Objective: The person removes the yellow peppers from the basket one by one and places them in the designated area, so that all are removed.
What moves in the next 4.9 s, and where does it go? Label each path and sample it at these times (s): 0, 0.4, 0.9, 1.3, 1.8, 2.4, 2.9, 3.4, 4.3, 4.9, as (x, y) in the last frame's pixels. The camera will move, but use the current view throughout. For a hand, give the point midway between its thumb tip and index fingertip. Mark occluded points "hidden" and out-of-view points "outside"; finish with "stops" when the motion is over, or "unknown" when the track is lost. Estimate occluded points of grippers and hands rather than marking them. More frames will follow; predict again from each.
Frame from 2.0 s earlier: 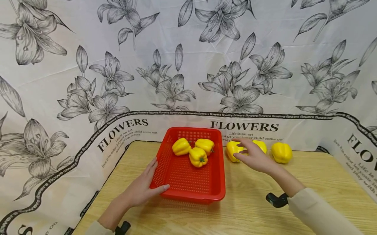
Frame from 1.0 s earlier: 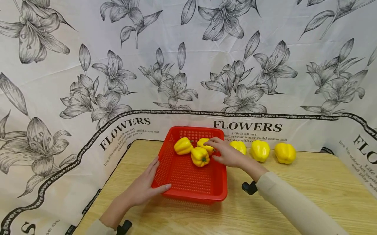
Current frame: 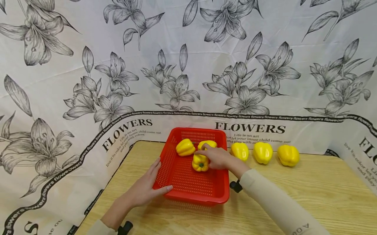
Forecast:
yellow bell pepper: (201, 163) (200, 162) (200, 163) (199, 163) (196, 152) (201, 139) (210, 139) (221, 143) (242, 158) (246, 173)
right hand: (207, 159) (205, 161) (207, 161) (204, 160) (204, 150) (211, 138) (219, 137) (231, 141) (252, 157) (256, 170)

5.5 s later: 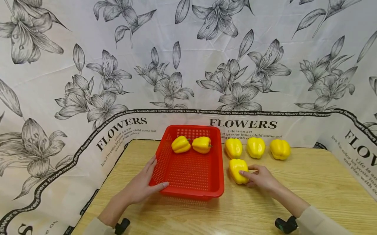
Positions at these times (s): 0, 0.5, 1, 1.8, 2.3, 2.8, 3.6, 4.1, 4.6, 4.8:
right hand: (249, 170) (249, 172) (250, 173) (254, 174) (254, 162) (236, 152) (212, 148) (208, 143) stops

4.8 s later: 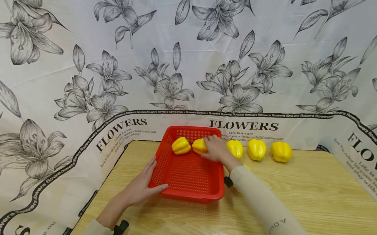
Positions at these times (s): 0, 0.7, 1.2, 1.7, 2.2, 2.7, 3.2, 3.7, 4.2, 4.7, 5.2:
yellow bell pepper: (201, 146) (200, 150) (199, 145) (200, 144) (201, 142) (208, 139) (216, 145) (229, 148) (245, 152) (258, 152) (267, 163)
right hand: (208, 146) (207, 148) (206, 143) (207, 142) (209, 139) (215, 136) (225, 140) (239, 141) (254, 142) (266, 142) (270, 152)

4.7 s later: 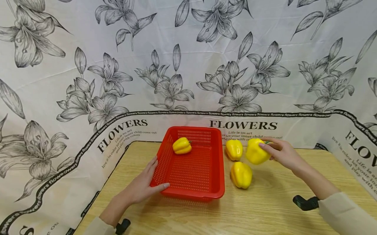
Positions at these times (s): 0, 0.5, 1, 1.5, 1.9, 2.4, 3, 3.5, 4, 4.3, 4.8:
yellow bell pepper: (257, 151) (266, 162) (267, 174) stops
right hand: (265, 141) (270, 151) (269, 163) (272, 163) (271, 162) (274, 161) (275, 160) (278, 156) (262, 151) (249, 149) (224, 146)

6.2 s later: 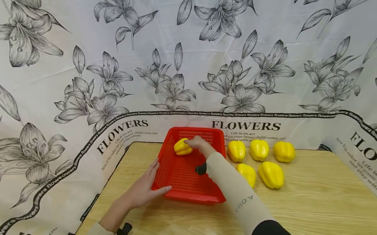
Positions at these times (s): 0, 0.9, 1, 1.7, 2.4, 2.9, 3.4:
yellow bell pepper: (183, 147) (181, 143) (181, 141) (185, 136) (194, 140) (208, 144) (221, 151)
right hand: (196, 140) (189, 137) (189, 135) (190, 132) (200, 134) (215, 137) (227, 144)

